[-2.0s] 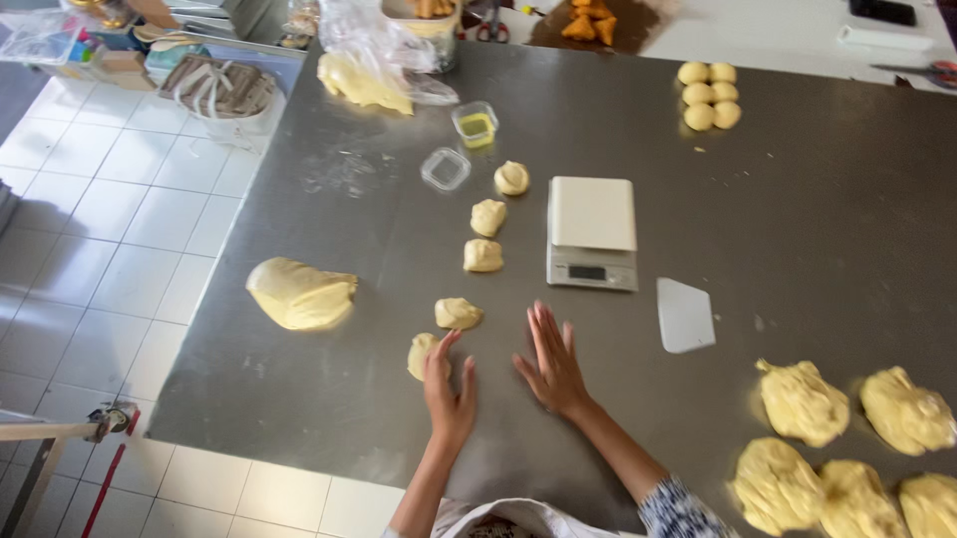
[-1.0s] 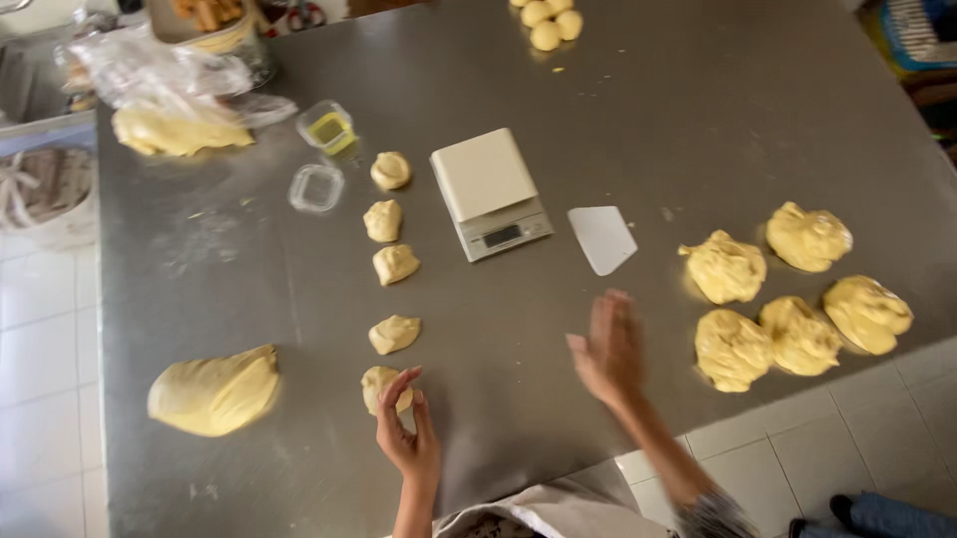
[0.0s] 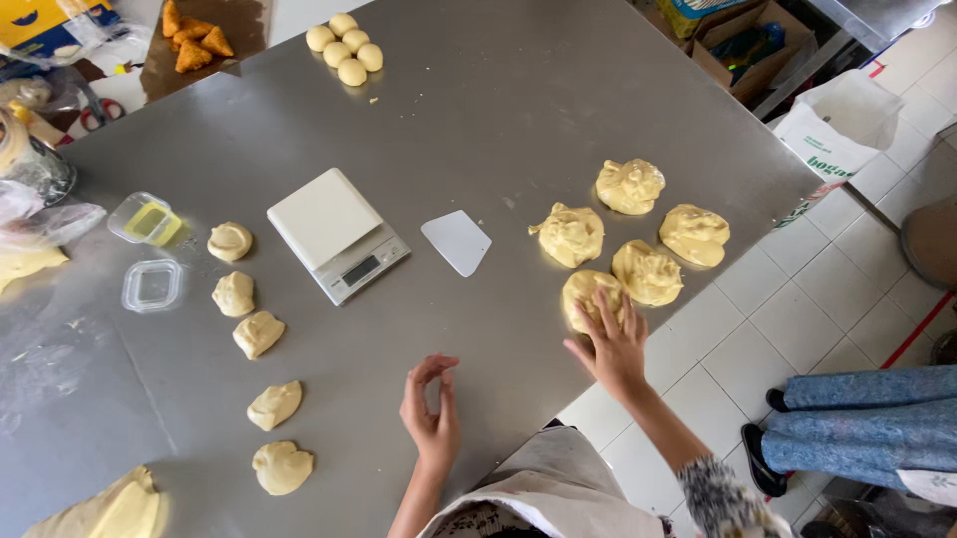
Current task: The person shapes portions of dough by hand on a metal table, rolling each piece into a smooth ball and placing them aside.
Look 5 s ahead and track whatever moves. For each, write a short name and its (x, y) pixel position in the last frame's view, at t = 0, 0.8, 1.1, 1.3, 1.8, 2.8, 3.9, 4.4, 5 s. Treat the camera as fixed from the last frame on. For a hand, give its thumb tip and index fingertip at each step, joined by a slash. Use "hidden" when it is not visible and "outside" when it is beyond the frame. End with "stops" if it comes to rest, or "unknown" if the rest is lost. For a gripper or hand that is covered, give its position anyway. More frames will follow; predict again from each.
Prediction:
large yellow dough portion: (592, 300) (426, 346) (424, 367) (411, 356) (439, 364) (450, 378) (469, 406) (467, 396) (446, 351)
left hand: (442, 375)/(439, 357) (414, 347)/(413, 355) (401, 357)/(393, 359) (316, 375)/(311, 354) (388, 359)/(420, 345) (390, 369)/(414, 366) (453, 424)/(441, 395) (408, 421)/(407, 388) (407, 342)/(411, 326)
right hand: (564, 344)/(575, 300) (461, 302)/(443, 269) (414, 335)/(394, 366) (424, 321)/(410, 347) (430, 336)/(439, 313) (448, 380)/(459, 378) (468, 391)/(452, 385) (490, 365)/(466, 361) (430, 333)/(416, 332)

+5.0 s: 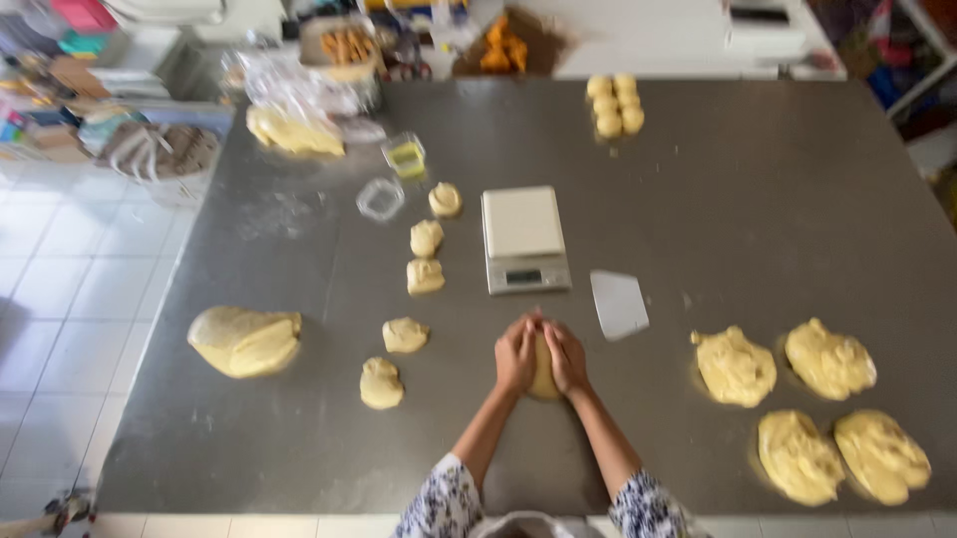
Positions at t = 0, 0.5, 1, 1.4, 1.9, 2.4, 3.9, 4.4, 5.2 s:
large yellow dough portion: (541, 365) (542, 452) (542, 356) (548, 426) (554, 426) (557, 359) (556, 435) (556, 427) (552, 468)
left hand: (529, 326)/(539, 317) (524, 436)/(529, 403) (495, 328)/(504, 314) (535, 397)/(551, 389) (503, 391)/(519, 361) (549, 323)/(562, 319) (543, 414)/(553, 395) (508, 398)/(530, 377) (543, 447)/(554, 424)
right hand: (550, 332)/(537, 326) (558, 444)/(558, 414) (564, 326)/(544, 314) (558, 412)/(548, 397) (599, 406)/(567, 390) (580, 334)/(563, 324) (571, 416)/(556, 400) (593, 406)/(563, 396) (565, 446)/(554, 427)

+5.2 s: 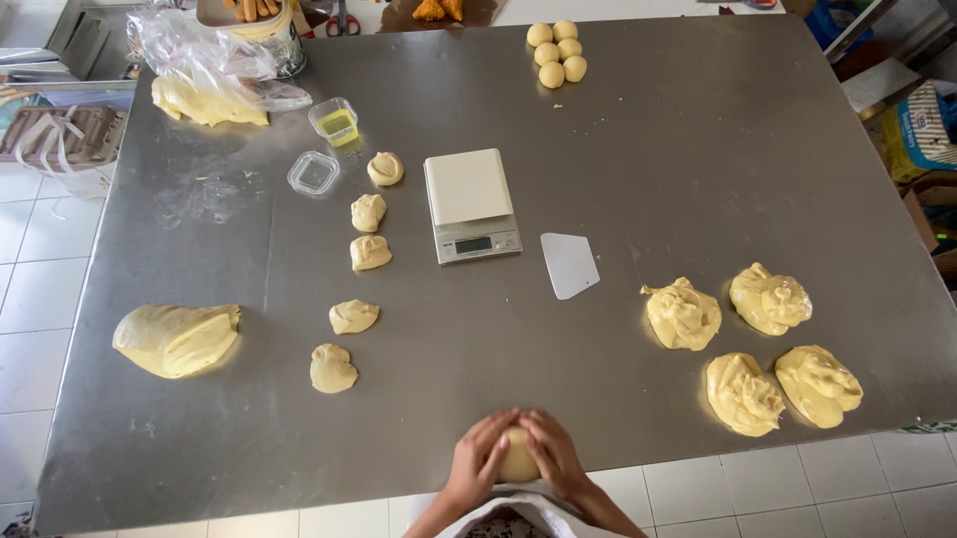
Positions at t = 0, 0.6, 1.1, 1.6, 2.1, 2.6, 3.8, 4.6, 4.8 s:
large yellow dough portion: (517, 453) (511, 331) (519, 361) (524, 378) (511, 302) (509, 352) (503, 338) (504, 363) (504, 301)
left hand: (506, 433)/(516, 409) (452, 339)/(456, 318) (497, 340)/(507, 324) (489, 346)/(520, 339) (495, 269)/(508, 260) (494, 326)/(507, 318) (494, 307)/(505, 297) (462, 347)/(490, 328) (464, 284)/(474, 269)
right hand: (529, 429)/(518, 411) (553, 275)/(516, 264) (530, 329)/(512, 329) (538, 338)/(524, 337) (529, 269)/(511, 267) (527, 329)/(512, 327) (515, 305)/(506, 307) (542, 337)/(511, 327) (528, 271)/(508, 262)

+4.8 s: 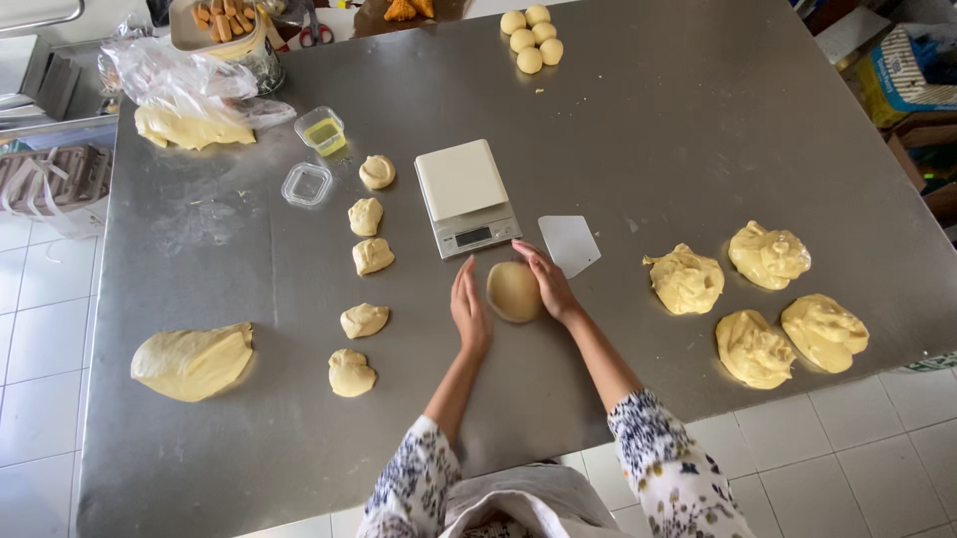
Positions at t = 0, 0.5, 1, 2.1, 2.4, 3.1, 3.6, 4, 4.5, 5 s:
large yellow dough portion: (513, 291) (523, 334) (538, 414) (545, 388) (542, 370) (670, 370) (676, 389) stops
large yellow dough portion: (754, 348) (754, 348) (754, 348) (754, 348) (754, 348) (754, 348) (770, 322) (821, 313) (516, 308) (492, 327)
left hand: (471, 279)/(479, 263) (502, 312)/(512, 304) (500, 386)/(518, 365) (522, 368)/(531, 349) (506, 362)/(524, 337) (509, 329)/(515, 305) (489, 327)/(490, 308) (490, 319)/(499, 305) (509, 276)/(510, 275) (467, 280)/(492, 279)
right hand: (534, 259)/(513, 252) (535, 305)/(520, 306) (575, 395)/(559, 369) (556, 362)/(544, 347) (578, 354)/(558, 335) (717, 345)/(686, 338) (729, 332)/(761, 308) (816, 280)/(839, 278) (558, 264)/(552, 255) (520, 275)/(496, 285)

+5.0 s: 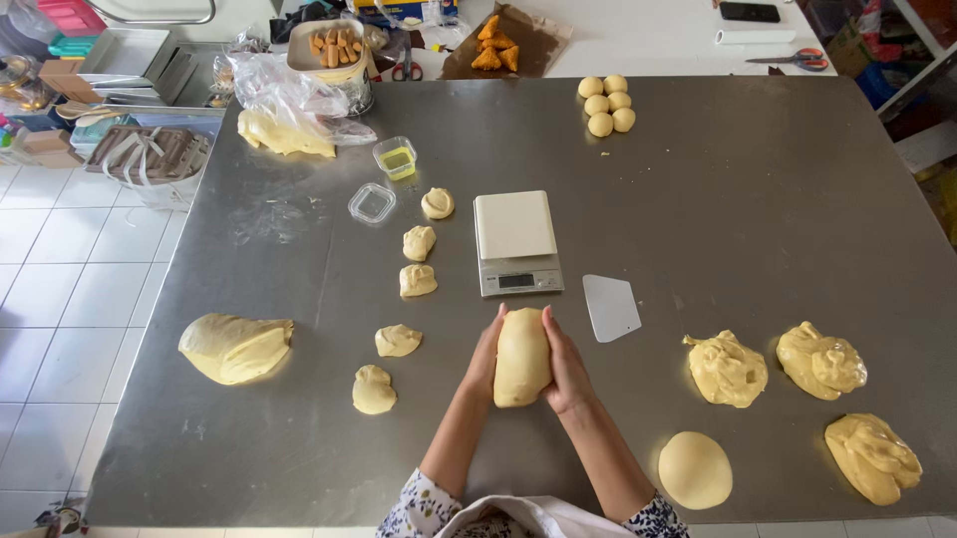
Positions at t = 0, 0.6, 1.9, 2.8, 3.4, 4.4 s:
large yellow dough portion: (522, 356) (558, 357) (535, 435) (550, 367) (548, 443) (556, 351)
left hand: (504, 306)/(527, 311) (521, 331)/(530, 334) (526, 436)/(531, 399) (517, 328)/(524, 314) (542, 423)/(551, 398) (540, 321)/(553, 311)
right hand: (556, 312)/(530, 317) (594, 327)/(554, 326) (544, 411)/(539, 410) (548, 333)/(543, 317) (563, 425)/(557, 405) (570, 330)/(556, 325)

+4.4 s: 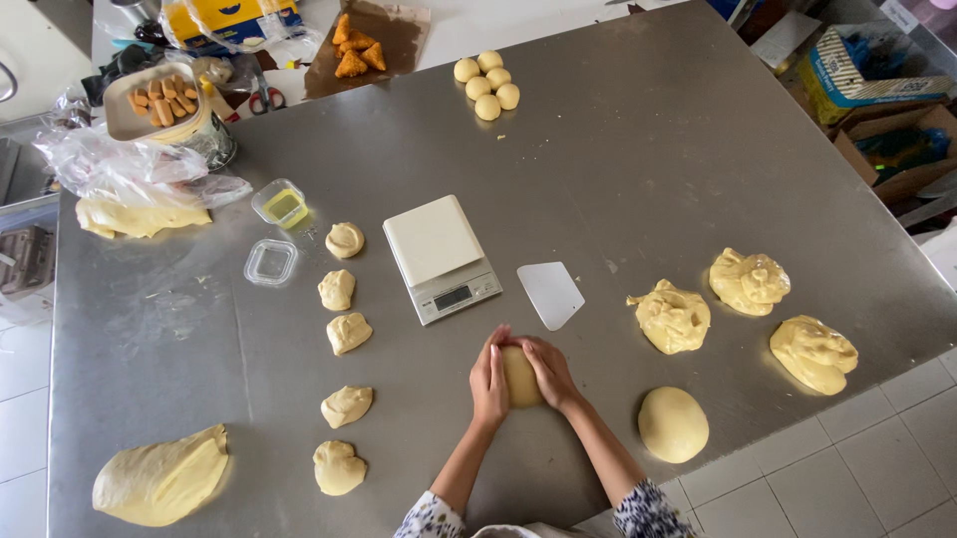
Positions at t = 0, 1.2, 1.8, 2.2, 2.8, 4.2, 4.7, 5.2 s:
large yellow dough portion: (520, 375) (506, 353) (522, 447) (515, 355) (530, 397) (537, 437) (531, 452) (520, 346)
left hand: (495, 347)/(505, 330) (485, 322)/(489, 306) (489, 445)/(496, 417) (486, 359)/(482, 342) (511, 374)/(519, 357) (522, 398)/(538, 393) (484, 427)/(499, 397) (493, 314)/(501, 303)
right hand: (528, 346)/(513, 341) (506, 319)/(495, 313) (554, 435)/(548, 406) (516, 321)/(506, 310) (540, 367)/(527, 370) (546, 406)/(530, 407) (573, 436)/(557, 409) (533, 308)/(509, 314)

